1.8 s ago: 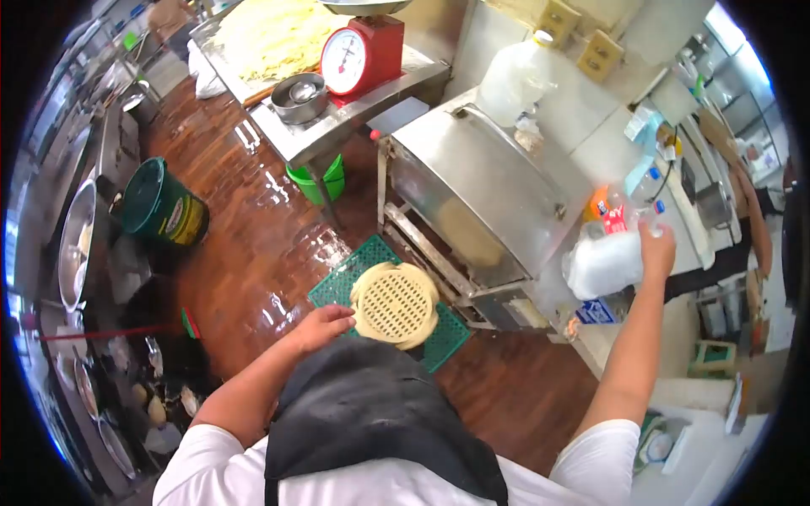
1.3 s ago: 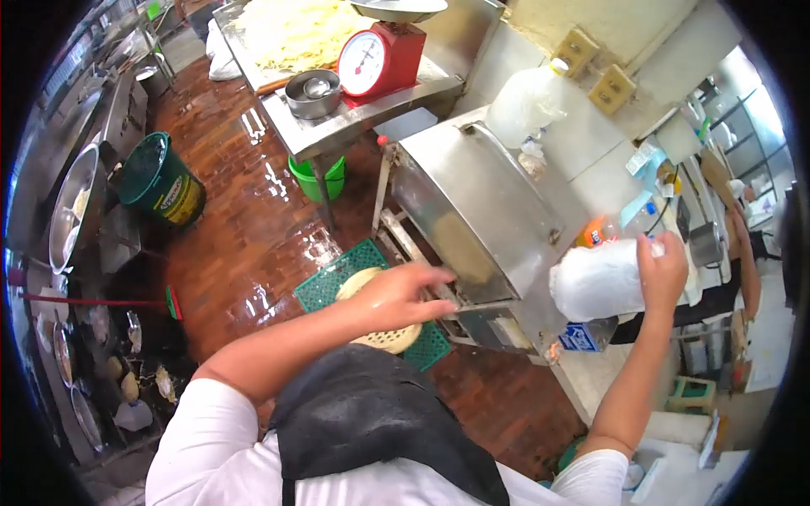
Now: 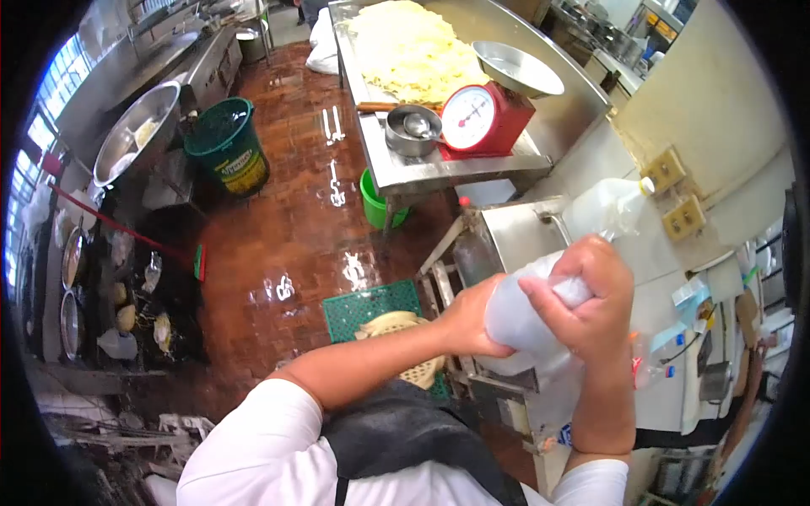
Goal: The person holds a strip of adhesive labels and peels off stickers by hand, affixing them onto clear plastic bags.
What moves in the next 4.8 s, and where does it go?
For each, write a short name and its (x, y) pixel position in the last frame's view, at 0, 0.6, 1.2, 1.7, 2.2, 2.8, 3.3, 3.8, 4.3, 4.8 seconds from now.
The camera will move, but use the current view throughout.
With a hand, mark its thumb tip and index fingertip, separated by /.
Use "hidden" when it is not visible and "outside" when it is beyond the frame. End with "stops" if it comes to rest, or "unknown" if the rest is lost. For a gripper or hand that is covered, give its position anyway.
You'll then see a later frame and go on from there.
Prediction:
bundle of plastic bags: (529, 310) (551, 292) (465, 297) (457, 296) (456, 300) (458, 299) (512, 251) (578, 227) (568, 236) (568, 236)
blue strip of adhesive labels: (691, 299) (691, 299) (687, 297) (694, 292) (698, 293) (713, 298) (710, 335) (640, 355) (534, 333) (490, 331)
left hand: (510, 350)/(518, 286) (531, 336)/(531, 283) (461, 349)/(452, 296) (456, 347)/(443, 292) (454, 350)/(442, 292) (457, 347)/(446, 290) (508, 302)/(495, 243) (566, 270)/(553, 221) (501, 323)/(515, 336) (491, 331)/(496, 321)
right hand: (531, 286)/(561, 280) (636, 290)/(659, 262) (695, 287)/(699, 300) (706, 284)/(700, 282) (709, 280)/(717, 283) (721, 284)/(713, 279) (726, 326)/(714, 301) (655, 349)/(650, 326) (539, 339)/(547, 324) (491, 353)/(502, 340)

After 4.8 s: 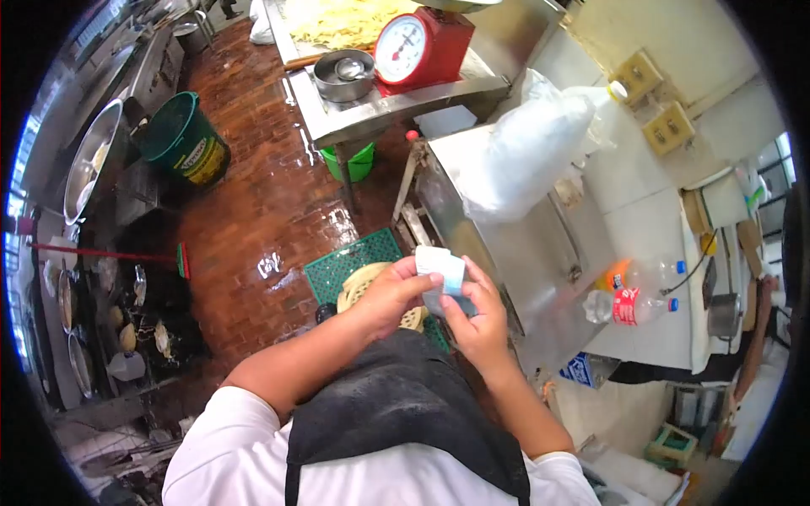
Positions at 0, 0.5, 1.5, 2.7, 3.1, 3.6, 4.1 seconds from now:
blue strip of adhesive labels: (442, 276) (388, 259) (327, 265) (296, 298) (301, 299) (296, 238) (317, 205)
Coca-Cola bottle: (628, 306) (628, 306) (577, 239) (574, 208) stops
left hand: (437, 277)/(445, 264) (384, 244)/(393, 237) (320, 243)/(327, 230) (290, 283)/(294, 266) (301, 285)/(302, 266) (291, 196)/(300, 193) (321, 173)/(323, 171)
right hand: (442, 303)/(454, 285) (673, 311)/(684, 322) (640, 217)/(636, 212) (616, 153)/(623, 147) (594, 198)/(603, 177) (312, 235)/(322, 224) (332, 224)/(339, 222)

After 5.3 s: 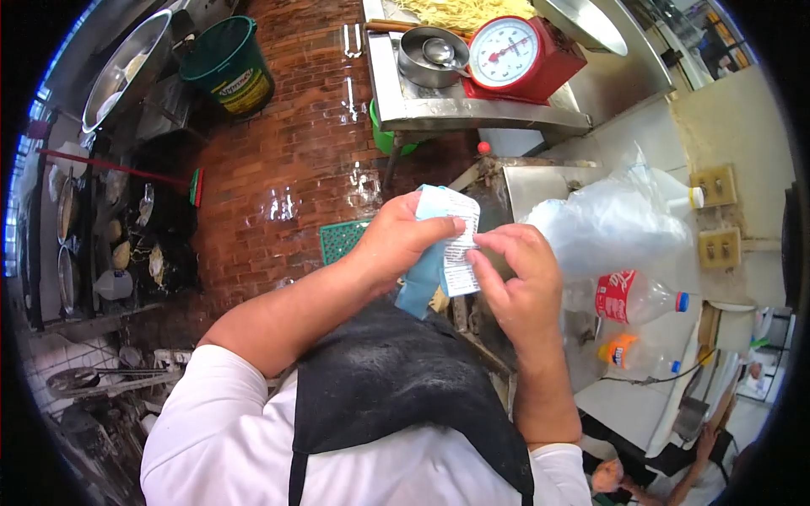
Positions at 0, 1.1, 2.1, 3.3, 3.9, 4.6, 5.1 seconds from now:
bundle of plastic bags: (607, 224) (607, 224) (607, 224) (607, 224) (614, 218) (621, 230) (623, 238)
blue strip of adhesive labels: (443, 244) (445, 259) (436, 249) (568, 269) (558, 264) (533, 260) (535, 258)
clear plastic bag: hidden hidden hidden hidden (650, 224) (664, 231) (739, 306)
white printed sticker: (461, 268) (455, 286) (448, 273) (616, 248) (613, 243) (668, 237) (773, 347)
left hand: (461, 224)/(464, 213) (464, 243)/(467, 232) (452, 230)/(453, 218) (581, 275)/(602, 248) (567, 276)/(587, 248) (546, 253)/(561, 223) (556, 247)/(567, 224)
right hand: (479, 257)/(488, 241) (475, 274)/(486, 267) (467, 263)/(471, 251) (622, 261)/(629, 273) (683, 203)/(706, 196) (719, 212)/(718, 204) unknown

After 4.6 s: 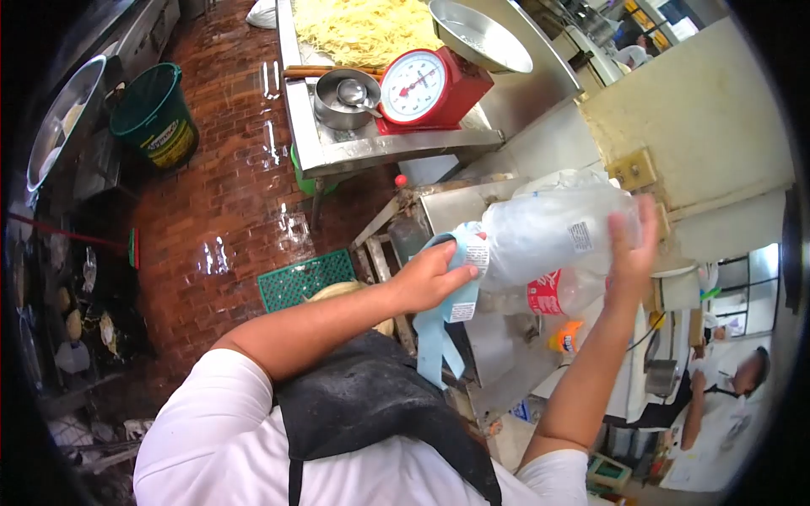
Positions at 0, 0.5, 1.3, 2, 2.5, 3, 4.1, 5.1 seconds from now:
blue strip of adhesive labels: (458, 281) (459, 279) (434, 279) (369, 262) (318, 260) (314, 262) (340, 262) (372, 265)
clear plastic bag: (576, 231) (673, 273) (648, 292) (565, 294) (559, 309) stops
white printed sticker: (580, 237) (720, 297) (672, 289) (580, 288) (568, 289) stops
white printed sticker: hidden hidden hidden hidden (336, 290) (320, 290) (355, 281) (380, 281)
left hand: (469, 273)/(479, 242) (477, 266)/(484, 243) (451, 260)/(461, 236) (373, 223)/(382, 212) (322, 218)/(333, 215) (321, 227)/(334, 230) (353, 243)/(367, 235) (381, 247)/(391, 243)
right hand: (627, 203)/(628, 194) (746, 283)/(739, 268) (696, 274)/(692, 264) (594, 315)/(616, 313) (351, 289)/(358, 252) (336, 283)/(341, 253) (365, 272)/(369, 252) (395, 278)/(403, 264)

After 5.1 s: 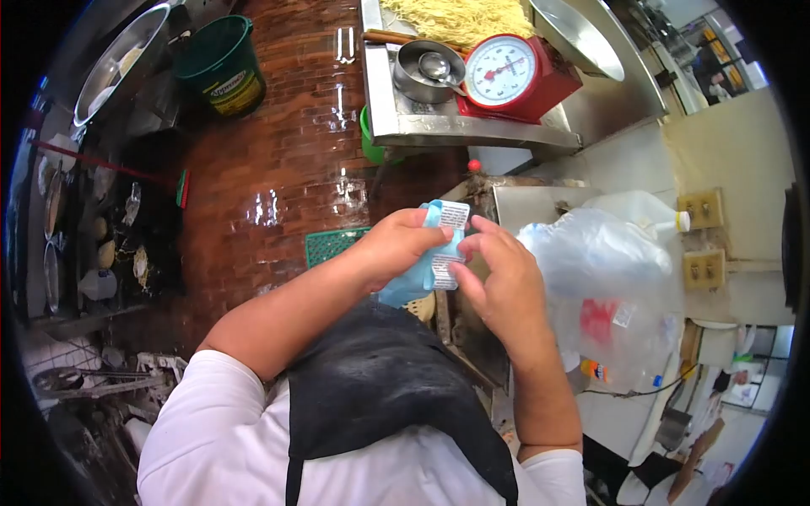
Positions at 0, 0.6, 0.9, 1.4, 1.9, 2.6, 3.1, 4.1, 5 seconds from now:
blue strip of adhesive labels: (439, 250) (500, 251) (550, 278) (554, 275) (541, 279) (511, 261) (512, 267) (610, 380) (598, 362)
clear plastic bag: hidden hidden hidden hidden (633, 273) (640, 261) (728, 294) hidden (721, 378)
white printed sticker: (445, 269) (593, 268) (595, 265) (604, 268) (601, 283) (680, 277) hidden hidden hidden
left hand: (453, 233)/(462, 230) (516, 222)/(528, 220) (572, 257)/(584, 256) (576, 267)/(590, 262) (558, 270)/(572, 265) (525, 245)/(539, 244) (526, 241)/(542, 244) (639, 362)/(645, 366) (622, 356)/(639, 341)
right hand: (461, 269)/(473, 256) (599, 284)/(602, 286) (603, 279)/(607, 279) (611, 285)/(617, 289) (659, 264)/(680, 252) (669, 261)/(670, 255) unknown

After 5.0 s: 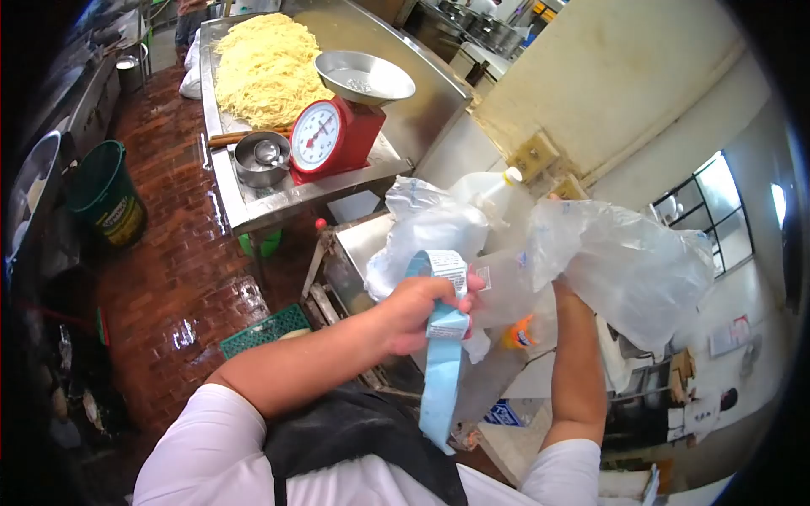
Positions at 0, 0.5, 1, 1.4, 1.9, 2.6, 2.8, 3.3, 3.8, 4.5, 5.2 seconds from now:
blue strip of adhesive labels: (444, 316) (387, 269) (451, 306) (439, 311) (476, 317) (420, 352) (404, 335) (365, 342) (334, 331) (339, 328) (344, 334)
clear plastic bag: (626, 266) (513, 356) (450, 378) (494, 366) (555, 293) (496, 291) (495, 285) (478, 277) stops
left hand: (460, 299)/(479, 282) (416, 242)/(453, 240) (447, 344)/(465, 322) (456, 341)/(463, 315) (489, 279)/(489, 286) (428, 312)/(426, 316) (423, 319)/(421, 322) (378, 316)/(391, 326) (347, 304)/(355, 322) (340, 353)/(357, 357) (356, 359)/(368, 368)
right hand: (542, 232)/(549, 212) (434, 345)/(424, 316) (370, 385)/(364, 353) (516, 363)/(527, 330) (573, 282)/(554, 276) (527, 285)/(511, 286) (581, 297)/(563, 281) (538, 326)/(548, 310) (349, 333)/(353, 318) (358, 339)/(358, 323) (363, 341)/(369, 336)

